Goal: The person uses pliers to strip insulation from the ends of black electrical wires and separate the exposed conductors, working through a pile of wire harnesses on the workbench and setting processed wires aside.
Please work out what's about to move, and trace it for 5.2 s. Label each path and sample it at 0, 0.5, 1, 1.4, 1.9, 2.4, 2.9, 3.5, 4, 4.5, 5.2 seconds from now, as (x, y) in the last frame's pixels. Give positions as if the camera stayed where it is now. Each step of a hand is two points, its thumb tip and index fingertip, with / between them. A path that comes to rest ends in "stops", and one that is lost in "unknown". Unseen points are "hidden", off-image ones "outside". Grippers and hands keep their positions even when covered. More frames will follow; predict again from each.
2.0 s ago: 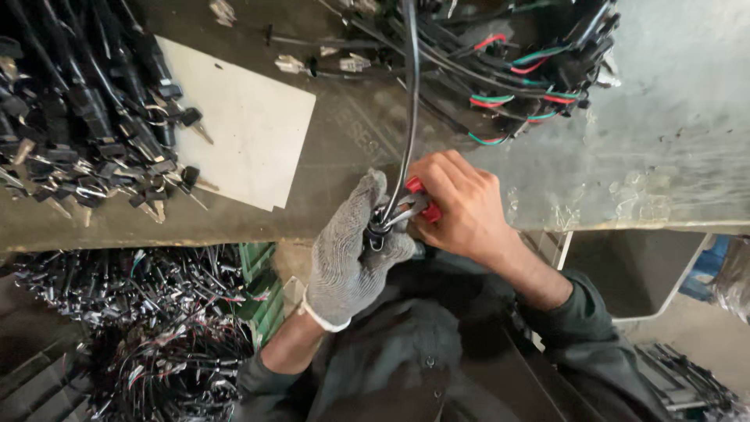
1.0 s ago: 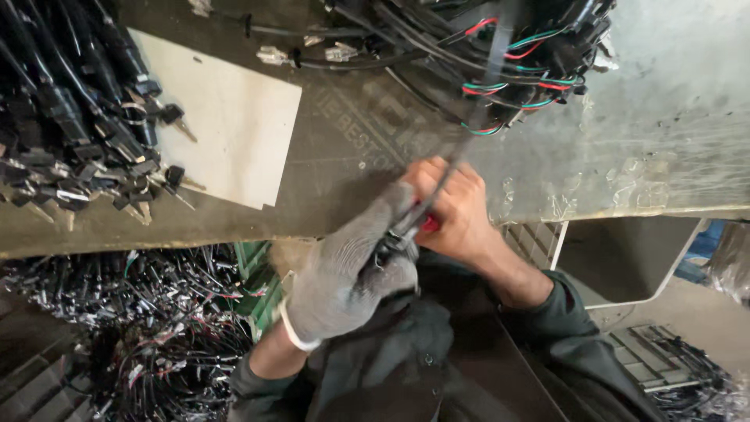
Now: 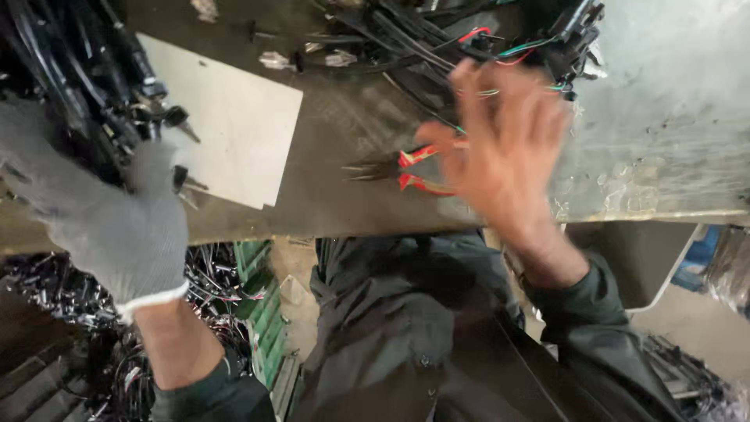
black ignition switch harness with red and green tips: hidden (591, 130) (626, 102) (572, 136) (581, 117) (575, 102) (547, 148) (350, 220) (480, 243) (375, 136) (302, 219)
black ignition switch harness with grommet: hidden (383, 103) (419, 125) (415, 131) (422, 131) (418, 130) (389, 147) (395, 155) stops
left hand: (155, 179)/(52, 128) (498, 224)/(487, 136) (436, 175)/(453, 103) (420, 149)/(438, 96) (448, 126)/(452, 91) (479, 86)/outside (436, 202)/(439, 180) (269, 233)/(309, 226) (461, 264)/(472, 263) (339, 189)/(388, 163) (376, 224)/(363, 201)
right hand: (423, 138)/(455, 88) (624, 154)/(556, 137) (695, 94)/(629, 80) (607, 146)/(544, 159) (600, 129)/(563, 83) (625, 97)/(545, 96) (582, 154)/(508, 174) (353, 245)/(376, 238) (626, 169)/(556, 190) (478, 123)/(466, 75) (426, 199)/(404, 164)

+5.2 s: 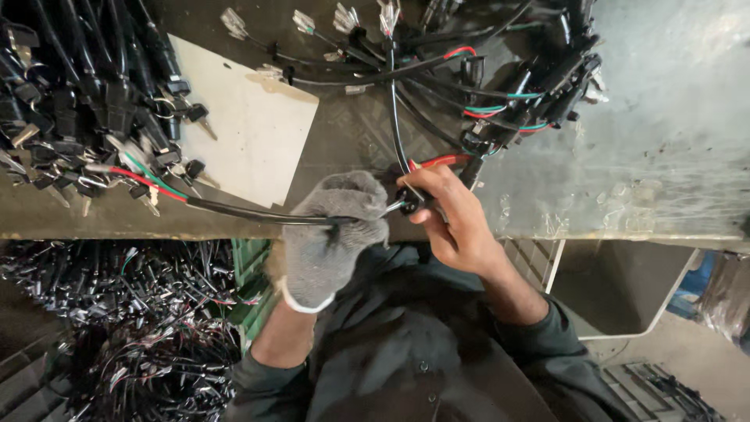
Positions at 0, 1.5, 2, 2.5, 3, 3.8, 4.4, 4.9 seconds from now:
red and yellow pliers: (422, 171) (422, 171) (422, 171) (422, 171) (443, 174) (428, 206) (427, 220) (414, 226)
black ignition switch harness with red and green tips: (311, 220) (353, 281) (344, 153) (370, 159) (379, 168) (409, 195) (415, 183) (410, 176)
black ignition switch harness with grommet: (401, 158) (401, 158) (401, 158) (564, 38) (524, 63) stops
left hand: (383, 229)/(371, 206) (393, 302)/(405, 271) (360, 198)/(368, 162) (362, 213)/(374, 193) (351, 220)/(380, 193) (402, 262)/(375, 176) (395, 233)/(364, 188) (375, 231)/(364, 181)
right hand: (431, 210)/(412, 174) (403, 288)/(399, 289) (382, 248)/(409, 190) (542, 93)/(546, 96) (432, 191)/(447, 161) (403, 213)/(412, 189) (416, 221)/(433, 207) (398, 236)/(413, 211)

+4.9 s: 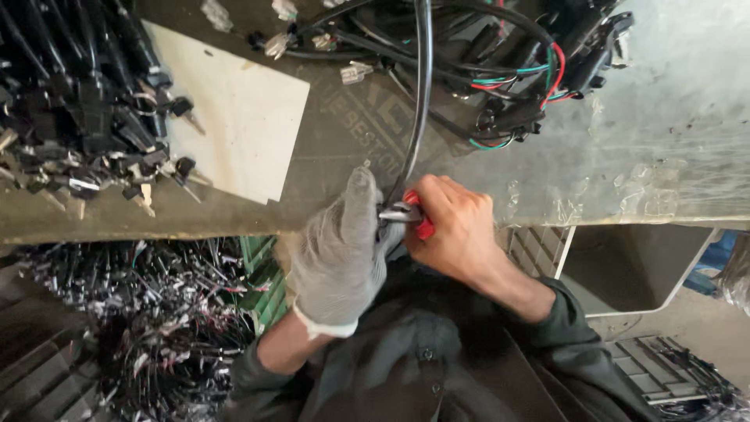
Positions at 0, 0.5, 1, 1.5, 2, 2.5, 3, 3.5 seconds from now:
red and yellow pliers: (417, 216) (428, 219) (404, 177) (392, 145) stops
black ignition switch harness with red and green tips: (410, 164) (445, 200) (376, 145) (44, 146) hidden hidden hidden hidden
black ignition switch harness with grommet: (539, 33) (539, 33) (539, 33) (560, 59) (469, 161) (403, 180) (409, 267) (458, 252)
left hand: (375, 223)/(360, 172) (405, 272)/(404, 201) (326, 221)/(304, 165) (378, 196)/(341, 134) (436, 213)/(445, 198) (410, 213)/(423, 204) (336, 175)/(367, 155) (447, 273)/(452, 243)
right hand: (401, 226)/(415, 199) (370, 211)/(401, 196) (389, 197)/(406, 158) (564, 71)/(581, 84) (496, 139)/(457, 147) (428, 169)/(413, 201) (403, 283)/(408, 270) (501, 264)/(472, 240)

